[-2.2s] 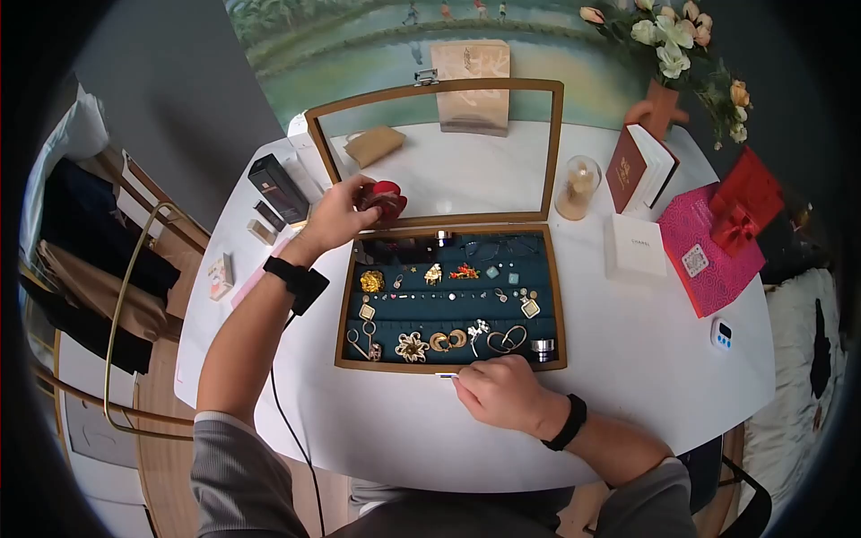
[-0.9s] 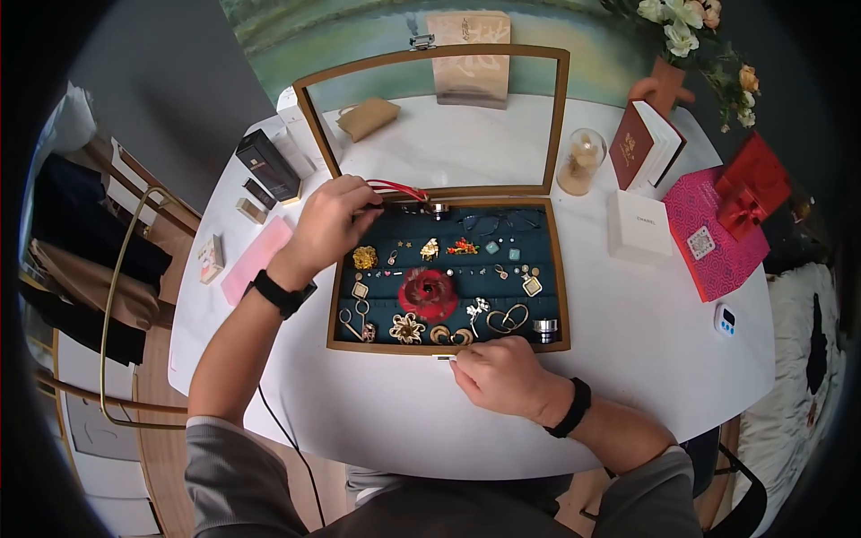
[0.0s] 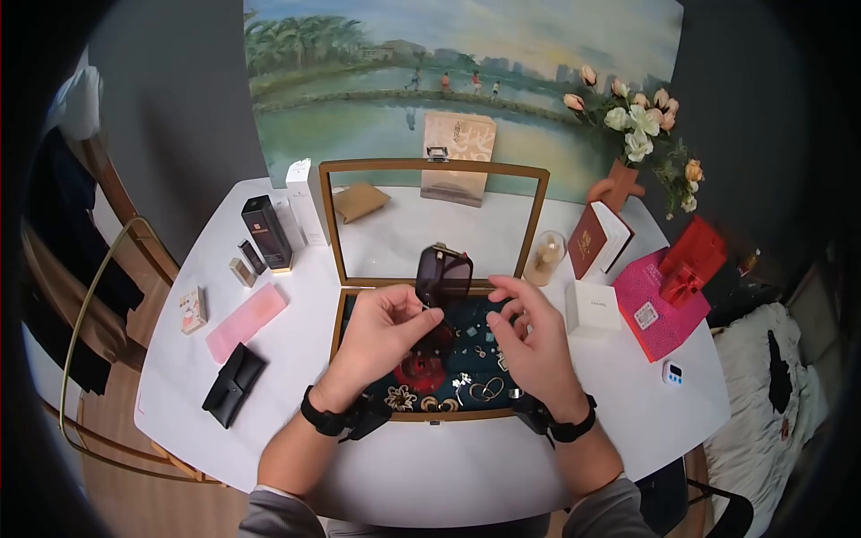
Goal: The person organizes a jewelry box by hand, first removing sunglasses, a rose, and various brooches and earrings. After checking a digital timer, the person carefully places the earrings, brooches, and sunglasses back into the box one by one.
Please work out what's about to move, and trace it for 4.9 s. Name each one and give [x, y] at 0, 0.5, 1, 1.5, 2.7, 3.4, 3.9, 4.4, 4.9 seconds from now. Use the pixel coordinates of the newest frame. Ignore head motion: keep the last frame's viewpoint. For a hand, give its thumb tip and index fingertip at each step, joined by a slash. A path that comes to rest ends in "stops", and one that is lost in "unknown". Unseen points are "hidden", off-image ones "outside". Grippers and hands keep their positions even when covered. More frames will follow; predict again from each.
sunglasses with red arms: [443, 276] [461, 321] [474, 320] [458, 315] [437, 317] [458, 320] [461, 318] [464, 313] [462, 327]
left hand: [438, 314]/[424, 324] [442, 346]/[418, 343] [454, 346]/[441, 348] [427, 343]/[451, 278] [409, 291]/[413, 284] [396, 309]/[397, 295] [402, 325]/[382, 305] [399, 328]/[377, 302] [394, 315]/[382, 296]
right hand: [493, 318]/[495, 280] [488, 333]/[485, 281] [475, 336]/[476, 314] [481, 330]/[483, 322] [469, 345]/[472, 325] [531, 321]/[538, 308] [543, 332]/[558, 317] [547, 332]/[561, 316] [546, 323]/[551, 300]

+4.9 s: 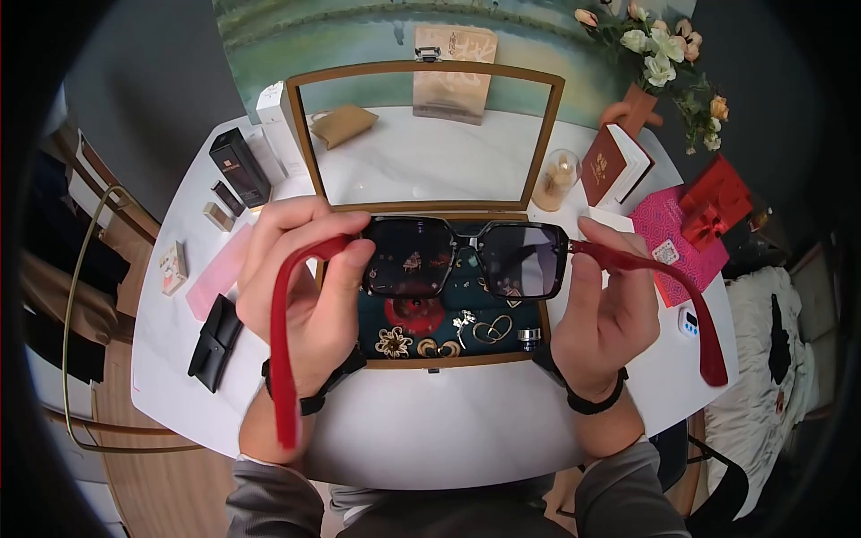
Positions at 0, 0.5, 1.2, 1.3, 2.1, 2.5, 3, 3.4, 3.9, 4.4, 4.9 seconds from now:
sunglasses with red arms: [464, 256] [454, 264] [459, 253] [455, 259] [442, 269] [444, 258] [448, 262] [442, 234] [450, 248] [462, 263] [473, 284]
left hand: [369, 243]/[351, 217] [376, 221]/[365, 221] [416, 261]/[409, 240] [408, 259]/[408, 236] [383, 230]/[409, 211] [424, 280]/[409, 152] [430, 279]/[419, 224] [420, 264]/[403, 211] [443, 281]/[402, 193] [441, 332]/[316, 199] [432, 362]/[225, 239]
right hand: [577, 253]/[585, 222] [545, 237]/[544, 218] [532, 241]/[526, 220] [528, 257]/[514, 229] [505, 292]/[465, 252] [497, 279]/[462, 250] [512, 261]/[477, 242] [502, 269]/[505, 188] [529, 264]/[524, 230] [555, 271]/[555, 238] [570, 279]/[572, 243]

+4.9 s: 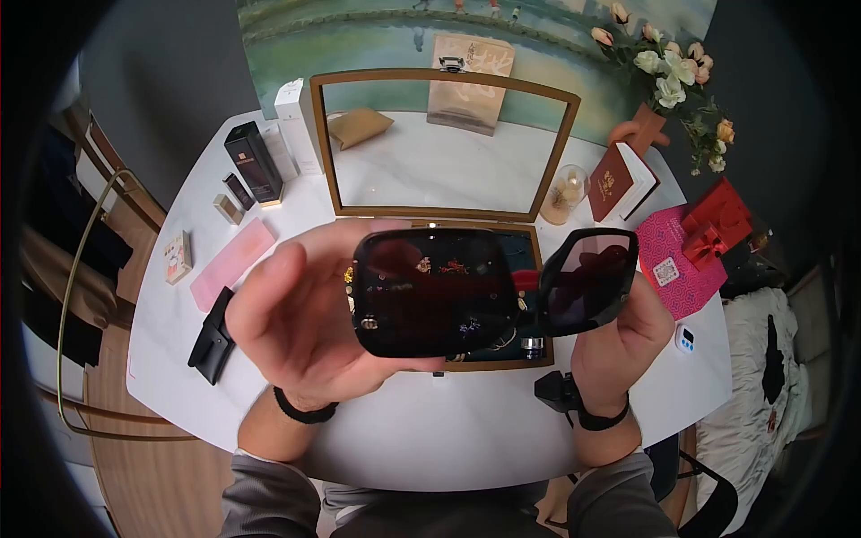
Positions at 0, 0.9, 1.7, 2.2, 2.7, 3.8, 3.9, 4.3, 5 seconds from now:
sunglasses with red arms: [498, 289] [499, 251] [480, 235] [479, 237] [488, 246] [471, 268] [475, 269] [475, 238] [460, 239]
left hand: [453, 361]/[277, 230] [417, 265]/[346, 169] [403, 243]/[395, 222] [403, 233]/[389, 219] [413, 240]/[391, 221] [427, 315]/[395, 206] [432, 312]/[398, 208] [436, 279]/[407, 181] [413, 212]/[425, 213]
right hand: [582, 290]/[585, 256] [580, 278]/[586, 251] [550, 272]/[563, 240] [552, 266]/[569, 249] [509, 296]/[569, 201] [499, 321]/[544, 238] [501, 316]/[547, 236] [540, 300]/[584, 209] [517, 281]/[507, 252]

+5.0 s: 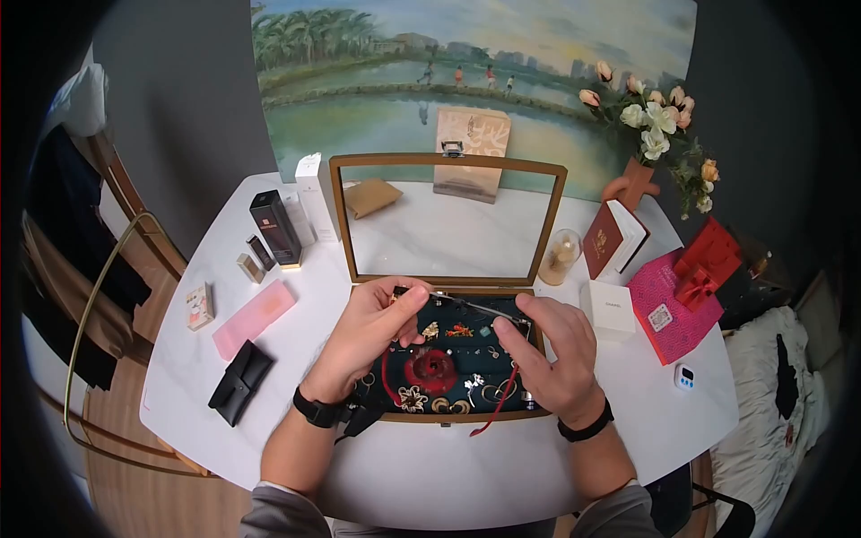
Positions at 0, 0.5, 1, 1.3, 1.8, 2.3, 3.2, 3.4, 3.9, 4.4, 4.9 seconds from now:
sunglasses with red arms: [460, 309] [477, 297] [490, 314] [530, 289] [591, 273] [604, 272] [631, 285] [638, 292] [645, 289] [554, 291] [475, 312]
left hand: [421, 287]/[431, 286] [389, 293]/[417, 264] [420, 312]/[412, 287] [452, 278]/[448, 233] [507, 240]/[519, 208] [521, 236]/[531, 207] [535, 254]/[547, 212] [504, 269]/[516, 226] [527, 271]/[543, 225] [458, 284]/[475, 263] [413, 303]/[415, 286]
right hand: [508, 342]/[497, 321] [530, 317]/[534, 286] [564, 309]/[569, 291] [601, 301]/[609, 275] [657, 289]/[668, 260] [671, 289]/[679, 261] [688, 308]/[704, 280] [692, 314]/[710, 285] [695, 316]/[714, 286] [612, 297]/[615, 271] [536, 312]/[537, 298]

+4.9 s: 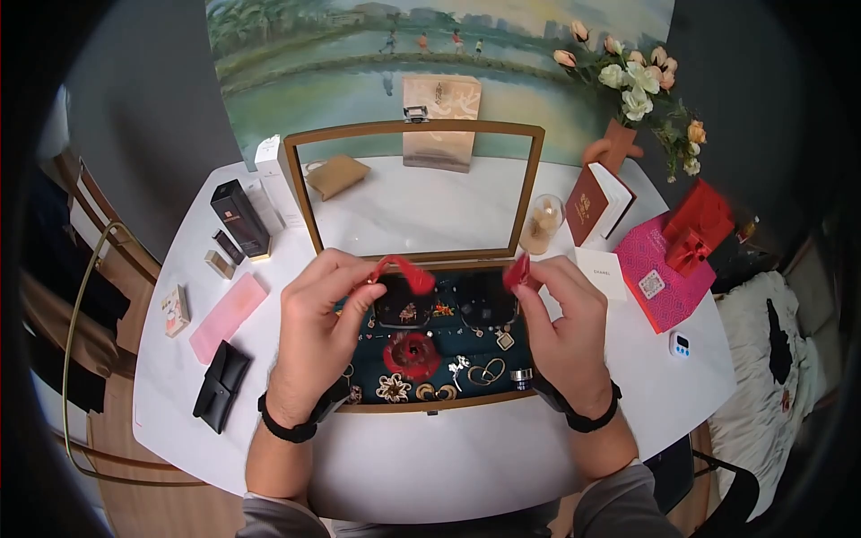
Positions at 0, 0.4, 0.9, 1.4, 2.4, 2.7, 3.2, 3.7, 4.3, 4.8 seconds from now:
sunglasses with red arms: [447, 296] [444, 307] [426, 334] [440, 376] [279, 265] [295, 278] [296, 293] [293, 299] stops
red rose: [410, 355] [410, 355] [410, 355] [410, 355] [410, 355] [410, 355] [410, 355] [417, 349] [293, 356] [288, 357]
left hand: [379, 288]/[380, 268] [391, 302]/[402, 274] [384, 321]/[402, 288] [376, 377]/[442, 355] [269, 291]/[267, 292] [290, 304]/[288, 303] [316, 332]/[320, 320] [405, 364]/[417, 331] [296, 362]/[285, 335] [388, 400]/[396, 376]
right hand: [519, 288]/[519, 272] [509, 289]/[507, 267] [491, 329]/[462, 309] [494, 350]/[463, 341] [559, 327]/[557, 321] [558, 335]/[556, 329] [544, 351]/[545, 347] [542, 353]/[543, 352] [538, 355]/[541, 351] [513, 396]/[524, 370]

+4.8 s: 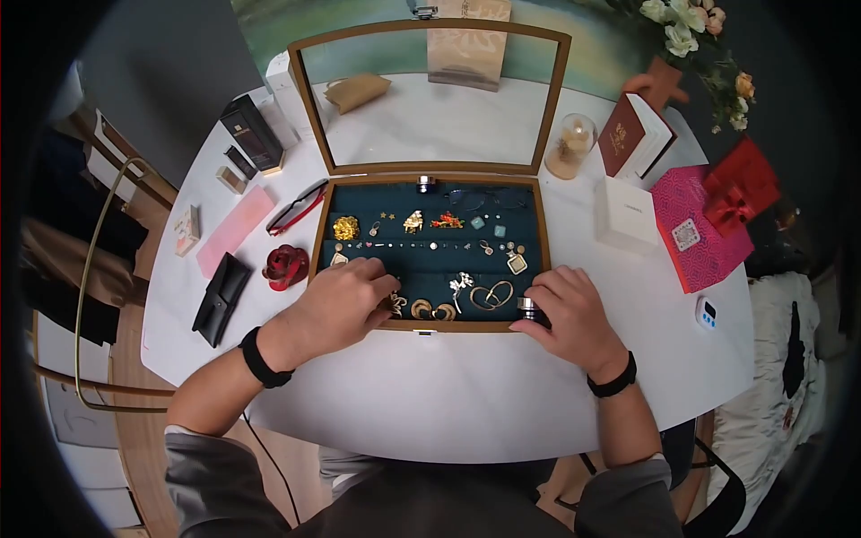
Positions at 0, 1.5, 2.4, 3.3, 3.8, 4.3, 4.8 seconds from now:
gold flower brooch: [394, 304] [576, 264] [564, 261] stops
small blue jar with silver lid: [530, 308] [590, 271] hidden [586, 273] stops
gold looped heart brooch: [491, 295] [491, 295] [491, 295] [479, 305] [571, 305] [571, 288] [571, 288]
left hand: [379, 315]/[390, 288] [562, 269]/[565, 254] [497, 243]/[512, 222] [424, 313]/[439, 299] [423, 306]/[430, 298] [415, 304]/[412, 295] [412, 305]/[412, 298]
right hand: [517, 328]/[533, 299] [588, 279]/[593, 260] [579, 271]/[587, 249] [484, 311]/[487, 297] [579, 308]/[579, 303] [601, 255]/[602, 250] [594, 256]/[598, 260]

